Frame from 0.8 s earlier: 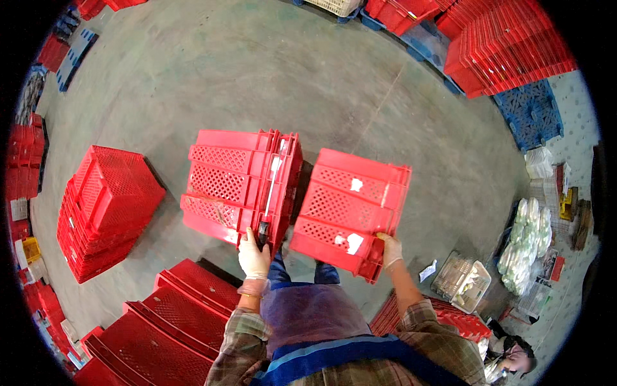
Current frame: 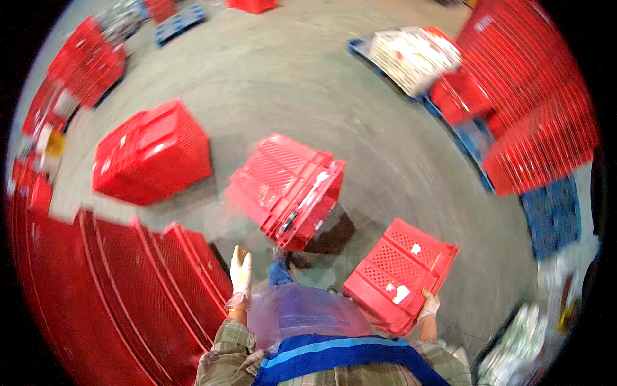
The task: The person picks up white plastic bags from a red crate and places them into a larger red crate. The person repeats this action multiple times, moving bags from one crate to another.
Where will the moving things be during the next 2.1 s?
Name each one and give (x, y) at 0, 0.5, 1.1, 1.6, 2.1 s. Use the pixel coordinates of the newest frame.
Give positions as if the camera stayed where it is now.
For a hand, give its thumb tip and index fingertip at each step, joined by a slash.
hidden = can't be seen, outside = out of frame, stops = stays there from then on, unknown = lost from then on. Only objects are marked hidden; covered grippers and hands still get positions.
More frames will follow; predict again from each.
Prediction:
red crate with white sticker patches: (401, 276) (398, 267) (360, 373) outside outside
left hand: (250, 255)/(238, 248) (309, 369)/(297, 361) outside outside outside
right hand: (425, 290)/(429, 283) (429, 274)/(423, 264) (392, 363)/(382, 348) outside outside

